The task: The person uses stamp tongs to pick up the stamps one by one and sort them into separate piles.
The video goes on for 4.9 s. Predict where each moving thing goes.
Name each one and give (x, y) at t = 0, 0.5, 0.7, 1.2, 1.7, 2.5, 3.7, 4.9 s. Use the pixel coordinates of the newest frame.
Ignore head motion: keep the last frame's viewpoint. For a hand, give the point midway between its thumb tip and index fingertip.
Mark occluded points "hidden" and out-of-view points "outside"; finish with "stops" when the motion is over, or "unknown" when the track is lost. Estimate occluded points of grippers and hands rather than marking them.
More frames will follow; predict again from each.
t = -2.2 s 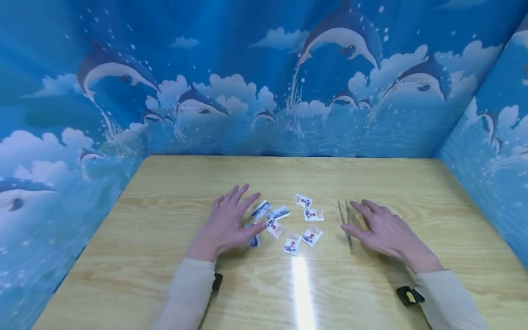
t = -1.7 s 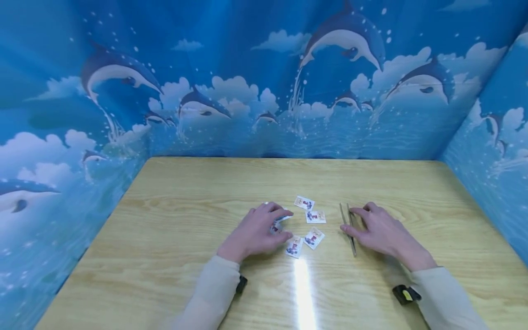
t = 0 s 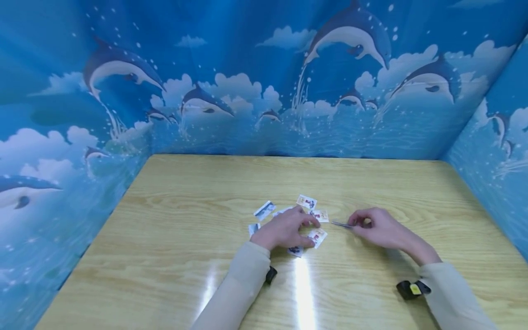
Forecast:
metal stamp tongs: (350, 226) (346, 238) (342, 238) (341, 237) (346, 237) (366, 223) (378, 202) (379, 193)
white stamp with colourful figures: (317, 237) (317, 237) (317, 237) (317, 237) (320, 236) (340, 218) (355, 193) (359, 185)
left hand: (317, 237) (317, 236) (317, 236) (317, 237) (315, 230) (313, 216) (315, 227) (315, 226)
right hand: (350, 229) (345, 241) (343, 241) (341, 240) (346, 238) (368, 226) (380, 204) (380, 195)

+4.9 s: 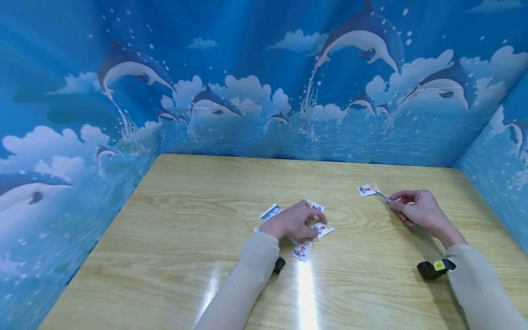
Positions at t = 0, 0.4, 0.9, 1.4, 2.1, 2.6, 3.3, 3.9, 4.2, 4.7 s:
metal stamp tongs: (388, 199) (386, 201) (386, 210) (374, 213) (351, 232) (346, 234) (346, 231) (346, 231) (346, 231) (350, 230)
right hand: (389, 201) (388, 204) (387, 212) (374, 216) (353, 236) (349, 237) (347, 235) (347, 235) stops

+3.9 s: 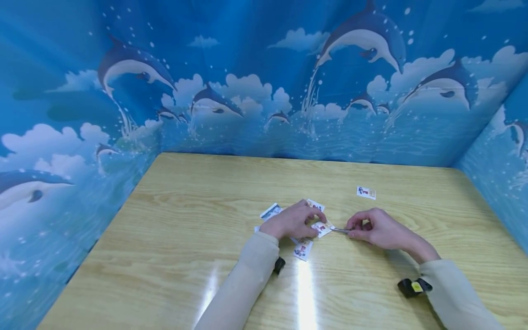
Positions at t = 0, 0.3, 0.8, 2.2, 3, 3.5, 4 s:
metal stamp tongs: (346, 231) (346, 231) (351, 229) (372, 216) (387, 209) (393, 207) (396, 208)
white stamp with colourful figures: (323, 228) (323, 229) (326, 226) (347, 210) (364, 199) (370, 198) (373, 199)
left hand: (322, 229) (322, 229) (319, 221) (301, 220) (291, 231) stops
right hand: (348, 234) (349, 234) (351, 232) (373, 217) (388, 211) (394, 210) (396, 211)

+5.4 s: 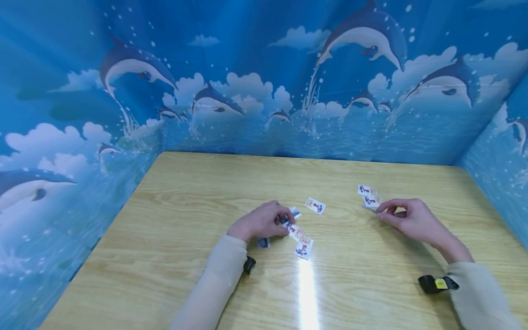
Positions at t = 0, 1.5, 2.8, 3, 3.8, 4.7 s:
metal stamp tongs: (378, 212) (339, 234) (320, 234) (321, 234) (322, 231) (332, 225)
white stamp with colourful figures: (296, 233) (295, 232) (296, 232) (296, 232) (297, 230) (306, 225)
right hand: (378, 214) (341, 238) (322, 238) (322, 237) (323, 235) (334, 229)

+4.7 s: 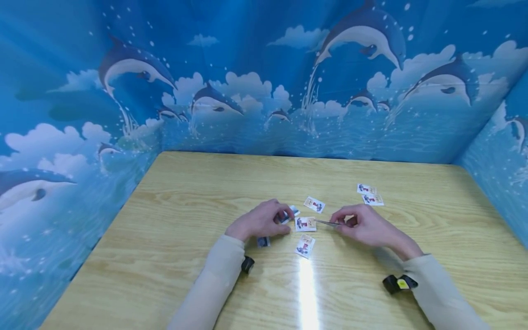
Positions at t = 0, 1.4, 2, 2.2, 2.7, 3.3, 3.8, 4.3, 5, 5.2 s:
metal stamp tongs: (332, 224) (371, 209) (380, 203) (381, 202) (382, 201) (387, 204) (373, 213) (350, 233) (333, 238) (329, 238)
white stamp with colourful figures: (305, 224) (345, 202) (354, 196) (355, 194) (358, 192) stops
left hand: (292, 225) (302, 241) stops
right hand: (333, 228) (375, 211) (382, 207) (384, 206) (386, 204) (388, 207) (376, 216) (353, 236) (337, 240) (334, 241)

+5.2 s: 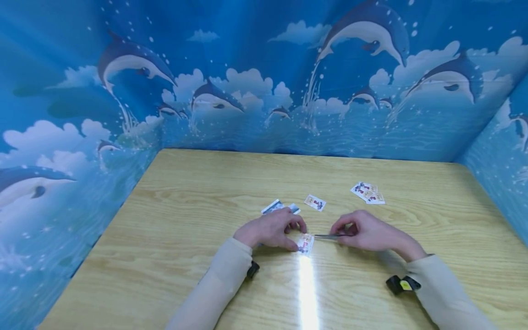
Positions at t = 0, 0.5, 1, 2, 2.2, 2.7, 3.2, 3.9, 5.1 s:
metal stamp tongs: (330, 237) (329, 238) (330, 239) (345, 228) (351, 226) (369, 218) (381, 210) (387, 204) (391, 205)
white stamp with colourful figures: (305, 244) (306, 244) (305, 245) (321, 233) (328, 230) (345, 217) (355, 208) (364, 202) (365, 200)
left hand: (301, 242) (301, 242) (302, 242) (305, 219) (306, 210) (307, 200) (311, 199) (311, 202) (310, 206)
right hand: (335, 239) (332, 242) (333, 242) (349, 231) (356, 230) (375, 221) (385, 213) (391, 208) (393, 207)

